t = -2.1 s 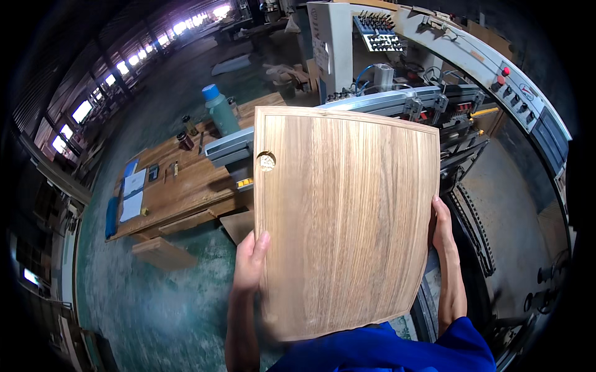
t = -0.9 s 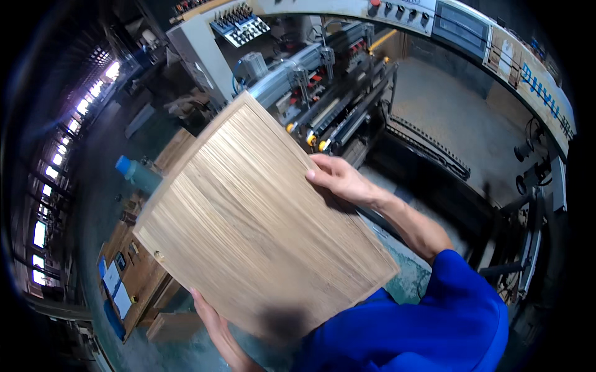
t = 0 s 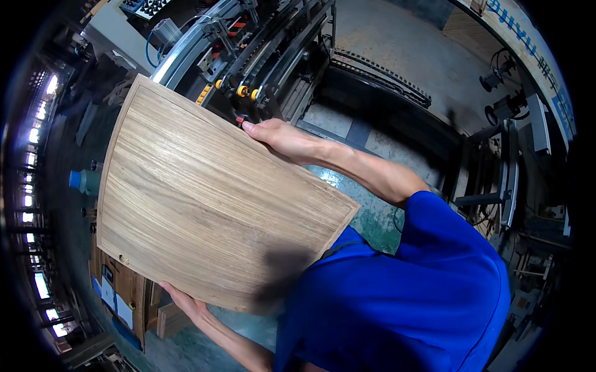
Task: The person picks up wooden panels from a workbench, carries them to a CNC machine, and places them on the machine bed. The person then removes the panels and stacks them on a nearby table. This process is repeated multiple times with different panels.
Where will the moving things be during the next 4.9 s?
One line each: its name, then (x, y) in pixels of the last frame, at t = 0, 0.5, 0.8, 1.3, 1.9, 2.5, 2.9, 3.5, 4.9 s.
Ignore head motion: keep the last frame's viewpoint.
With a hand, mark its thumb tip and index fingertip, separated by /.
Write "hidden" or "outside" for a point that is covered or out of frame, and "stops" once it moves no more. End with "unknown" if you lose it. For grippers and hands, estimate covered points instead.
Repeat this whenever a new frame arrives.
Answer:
wooden panel with round hinge holes: (207, 200) (212, 205) (219, 209) (233, 214) (215, 290) (204, 317) (167, 345) (177, 364) (145, 358)
right hand: (244, 124)/(241, 148) (244, 125)/(238, 150) (246, 127)/(238, 147) (253, 128)/(245, 149) (282, 184)/(278, 180) (227, 217)/(229, 199) (144, 279)/(153, 275) (144, 327)/(148, 318) (130, 332)/(136, 330)

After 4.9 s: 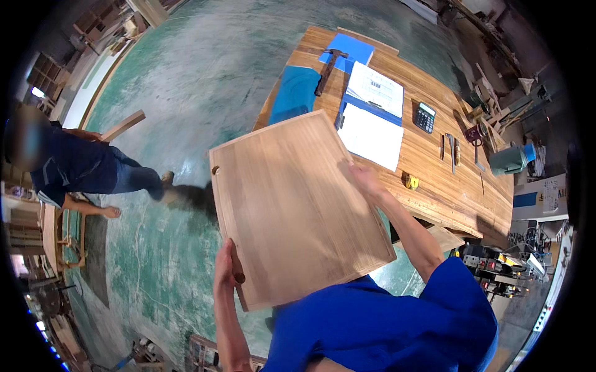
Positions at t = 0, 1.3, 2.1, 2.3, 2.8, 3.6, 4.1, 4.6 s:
wooden panel with round hinge holes: (293, 209) (290, 124) stops
wooden cart with worn orange top: (63, 240) (63, 240) (63, 240) (63, 240) (63, 240) (63, 240) (63, 240) (60, 216)
left hand: (228, 240)/(236, 240) (207, 214)/(211, 220) (181, 270)/(184, 271) (181, 283)/(180, 284) (193, 280)/(193, 282) (142, 282)/(142, 280) (113, 266)/(115, 266) (106, 264)/(106, 266)
right hand: (350, 164)/(347, 175) (353, 197)/(348, 207) (260, 191)/(262, 194) (241, 202)/(244, 205) (181, 187)/(185, 189) (131, 208)/(133, 209) (103, 192)/(106, 192) (78, 189)/(83, 188)

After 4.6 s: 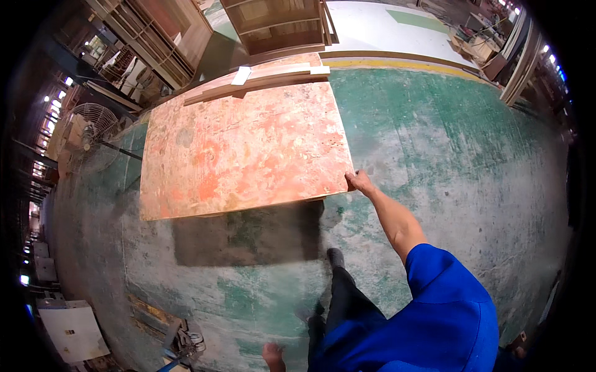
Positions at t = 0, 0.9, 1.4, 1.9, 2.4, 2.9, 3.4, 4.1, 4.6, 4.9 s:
wooden cart with worn orange top: (244, 144) (237, 154) (249, 169) (248, 174) (230, 168) (240, 162) (290, 238) (309, 359) outside outside
left hand: (282, 345)/(280, 347) (230, 283)/(227, 286) (224, 291)/(222, 292) (174, 290)/(166, 286) (159, 270)/(160, 261) (182, 274)/(192, 273) (282, 364)/(287, 353) outside outside outside
right hand: (346, 172)/(352, 178) (316, 257)/(319, 260) (359, 253)/(363, 256) (421, 277)/(429, 276) outside outside outside outside unknown

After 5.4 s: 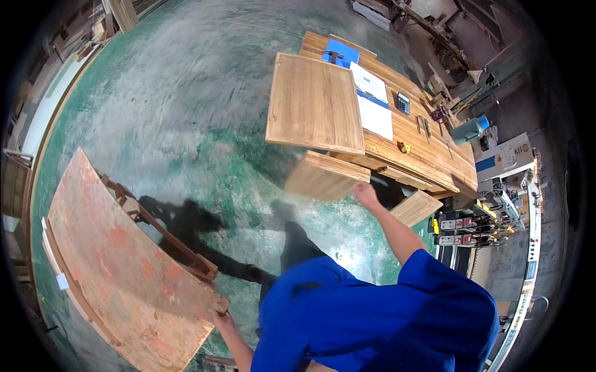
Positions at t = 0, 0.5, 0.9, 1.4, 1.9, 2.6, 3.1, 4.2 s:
wooden panel with round hinge holes: (315, 102) (313, 97) (313, 96) (332, 93) (274, 148) (225, 272) (227, 272) hidden
wooden cart with worn orange top: (121, 274) (162, 251) stops
left hand: (207, 304)/(211, 298) (210, 219)/(201, 226) (262, 113)/(261, 123) (307, 106)/(308, 119) (293, 203)/(299, 202) (281, 279)/(281, 271) (293, 253)/(291, 251) (334, 162)/(322, 161)
right hand: (353, 183)/(356, 184) (352, 128)/(353, 136) (353, 127)/(353, 139) (375, 114)/(371, 119) (318, 111)/(324, 117) (211, 211)/(212, 201) (313, 196)/(314, 195) (391, 226)/(390, 231)

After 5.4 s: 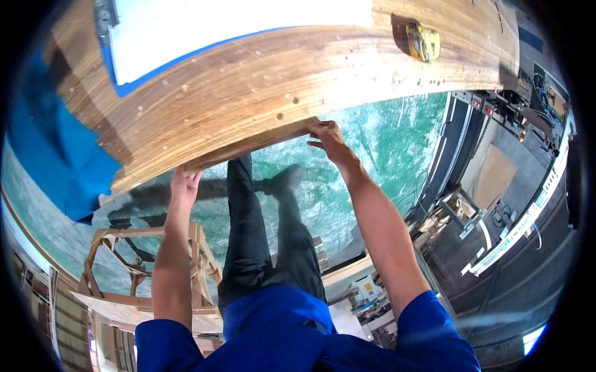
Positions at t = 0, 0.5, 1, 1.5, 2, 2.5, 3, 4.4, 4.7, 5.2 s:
wooden panel with yellow label: (250, 145) (258, 143) (363, 232) (448, 219) (482, 219) (478, 223) (493, 201) (506, 140) (512, 134) (518, 126)
left hand: (184, 165)/(185, 158) (204, 187)/(206, 182) (352, 279)/(350, 265) (442, 265)/(435, 250) (497, 211)/(501, 205) (511, 215)/(513, 213) (521, 179)/(523, 174) (516, 131)/(517, 130) (522, 122)/(522, 118) (524, 121)/(519, 116)
right hand: (309, 124)/(314, 123) (327, 154)/(321, 152) (375, 277)/(365, 271) (435, 263)/(426, 260) (459, 266)/(456, 263) (471, 245)/(472, 243) (496, 221)/(497, 220) (504, 170)/(498, 167) (509, 162)/(504, 158) (517, 150)/(512, 146)

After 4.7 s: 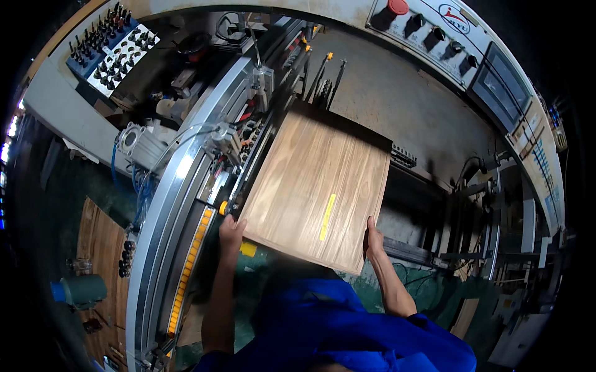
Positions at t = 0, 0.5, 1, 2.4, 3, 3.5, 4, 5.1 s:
wooden panel with yellow label: (317, 186) (319, 133) (308, 128) (308, 135) (316, 129) (311, 131) (315, 128) (294, 227)
left hand: (244, 220)/(238, 219) (270, 168)/(266, 178) (251, 154)/(256, 159) (244, 246)/(234, 247) (133, 252)/(117, 250) (133, 250)/(119, 251) (135, 248)/(126, 252) (127, 247)/(121, 245)
right hand: (371, 218)/(361, 227) (368, 152)/(362, 161) (348, 150)/(351, 162) (344, 155)/(343, 165) (346, 146)/(354, 149) (344, 146)/(349, 151) (352, 134)/(355, 133) (350, 242)/(358, 231)

